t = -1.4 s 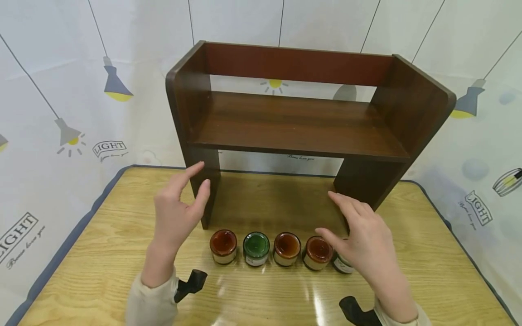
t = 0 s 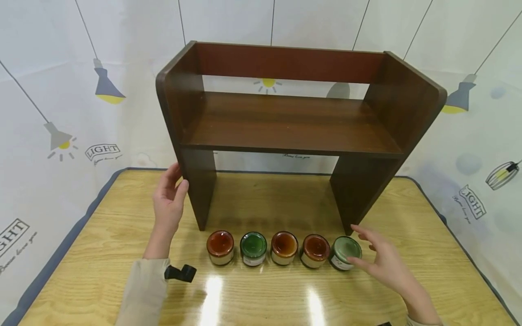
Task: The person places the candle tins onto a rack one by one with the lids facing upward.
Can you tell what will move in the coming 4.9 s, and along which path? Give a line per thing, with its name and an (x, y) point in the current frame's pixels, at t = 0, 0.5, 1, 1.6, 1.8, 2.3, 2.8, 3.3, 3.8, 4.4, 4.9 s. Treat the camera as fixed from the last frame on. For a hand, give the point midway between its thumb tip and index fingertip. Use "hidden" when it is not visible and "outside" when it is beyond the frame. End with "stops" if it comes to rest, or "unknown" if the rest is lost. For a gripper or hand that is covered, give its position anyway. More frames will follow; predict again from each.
green glass candle jar: (345, 254) (345, 254) (345, 252) (345, 253) (345, 253) (347, 252) (352, 247) (354, 239) (350, 231) (328, 220) (315, 210)
right hand: (344, 238) (347, 246) (341, 250) (338, 251) (338, 252) (341, 251) (346, 244) (349, 238) (346, 227) (334, 213) (327, 200)

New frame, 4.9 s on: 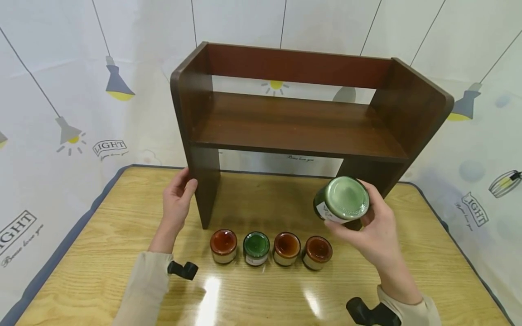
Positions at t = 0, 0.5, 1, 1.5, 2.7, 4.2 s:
green glass candle jar: (342, 201) (329, 184) (314, 167) (299, 148) (251, 111) (225, 107)
right hand: (333, 202) (321, 186) (307, 172) (295, 154) (260, 108) (221, 99)

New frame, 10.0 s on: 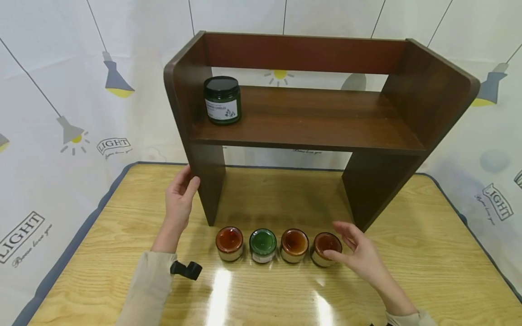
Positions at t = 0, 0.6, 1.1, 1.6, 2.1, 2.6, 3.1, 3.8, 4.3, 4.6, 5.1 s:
amber glass candle jar: (326, 250) (327, 250) (327, 249) (327, 249) (333, 246) (340, 245) (346, 236) (345, 225) (340, 220) (336, 211) (321, 193)
right hand: (326, 234) (322, 245) (320, 246) (319, 246) (326, 243) (332, 241) (342, 232) (342, 223) (338, 215) (337, 205) (324, 187)

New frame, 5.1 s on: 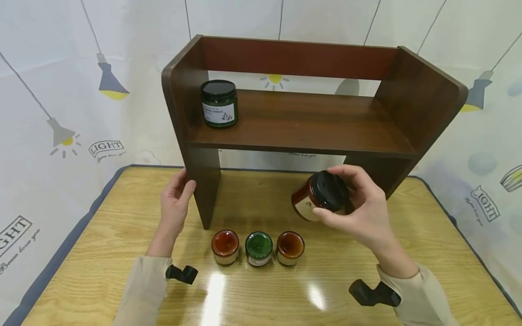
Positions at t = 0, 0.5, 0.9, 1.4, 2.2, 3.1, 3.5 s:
amber glass candle jar: (320, 197) (307, 182) (302, 165) (295, 139) (270, 111) (260, 107) (259, 105)
right hand: (320, 190) (300, 174) (295, 156) (287, 129) (266, 102) (257, 99) (256, 100)

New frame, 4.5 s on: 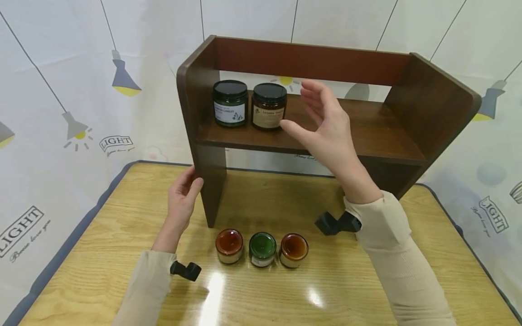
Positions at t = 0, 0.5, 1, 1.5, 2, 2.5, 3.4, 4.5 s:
right hand: (291, 107) (301, 127) (298, 152) (303, 176) (309, 196) (305, 223) (297, 239) (290, 247)

